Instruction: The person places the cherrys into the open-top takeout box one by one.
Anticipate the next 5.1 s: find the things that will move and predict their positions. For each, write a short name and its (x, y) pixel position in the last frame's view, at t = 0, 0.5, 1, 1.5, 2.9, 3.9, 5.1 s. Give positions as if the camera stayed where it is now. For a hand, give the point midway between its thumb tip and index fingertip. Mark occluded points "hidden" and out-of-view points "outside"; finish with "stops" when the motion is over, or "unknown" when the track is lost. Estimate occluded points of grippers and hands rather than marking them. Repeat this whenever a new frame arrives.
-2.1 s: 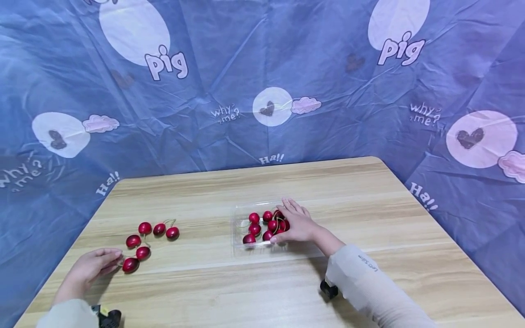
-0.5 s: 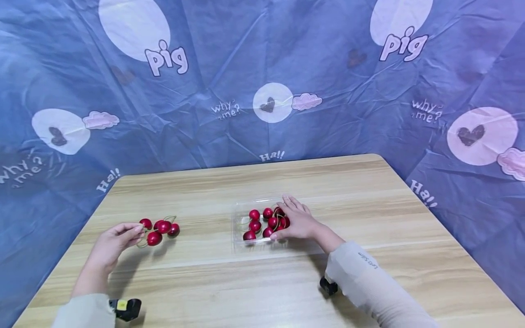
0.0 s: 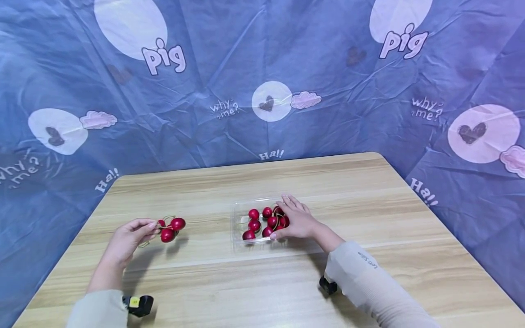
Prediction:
pair of red cherries: (172, 230) (198, 227) (216, 221) (227, 219) (258, 221) (258, 227) (258, 227)
left hand: (156, 226) (186, 221) (204, 214) (216, 212) (252, 213) (255, 217) (211, 216)

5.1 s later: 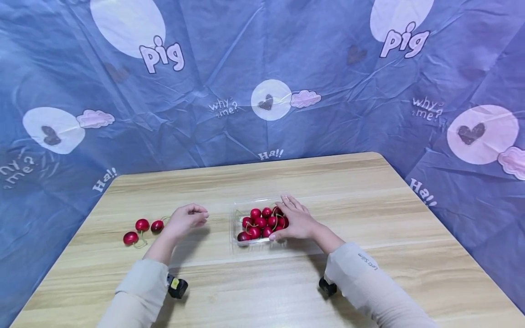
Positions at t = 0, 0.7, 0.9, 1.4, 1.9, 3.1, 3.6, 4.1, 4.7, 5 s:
pair of red cherries: (137, 232) (137, 232) (137, 232) (137, 232) (137, 232) (138, 229) (137, 228) (135, 225) (146, 217) (159, 214)
left hand: (209, 216) (173, 229) (165, 235) (151, 246) (142, 252) (135, 247) (128, 241) (126, 236) (135, 227) (147, 224)

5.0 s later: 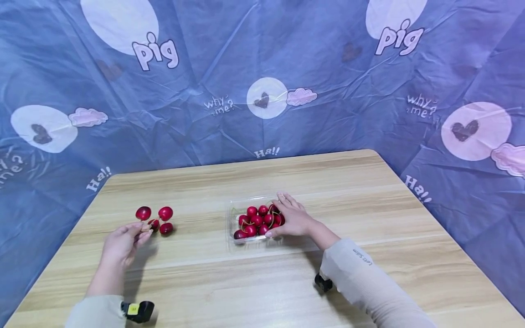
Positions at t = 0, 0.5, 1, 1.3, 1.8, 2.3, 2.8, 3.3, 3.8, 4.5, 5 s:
pair of red cherries: (154, 214) (175, 206) (204, 202) (221, 200) (240, 205) (251, 210) (258, 215) stops
left hand: (142, 224) (165, 215) (193, 211) (211, 209) (230, 211) (241, 212) (249, 214) (247, 214) (245, 214) (232, 210) (214, 202)

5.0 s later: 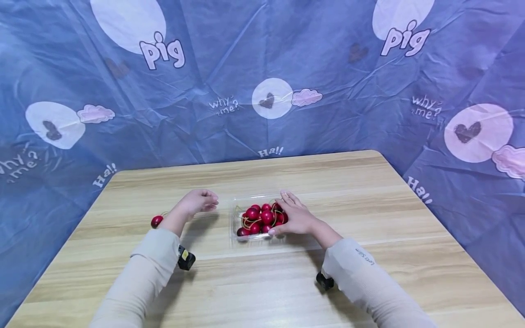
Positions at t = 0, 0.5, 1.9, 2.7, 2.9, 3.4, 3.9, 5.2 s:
pair of red cherries: (160, 222) (160, 222) (161, 222) (165, 224) (166, 225) (171, 222) (185, 218) (233, 210)
left hand: (220, 201) (200, 197) (169, 210) (173, 210) (173, 210) (176, 206) (187, 202) (238, 196)

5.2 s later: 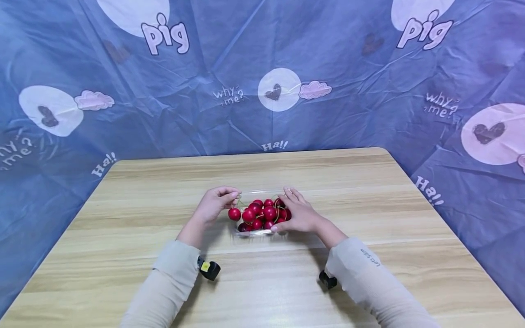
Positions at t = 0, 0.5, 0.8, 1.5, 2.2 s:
pair of red cherries: (242, 215) (253, 218) (255, 220) stops
left hand: (242, 194) (254, 198) (256, 201) stops

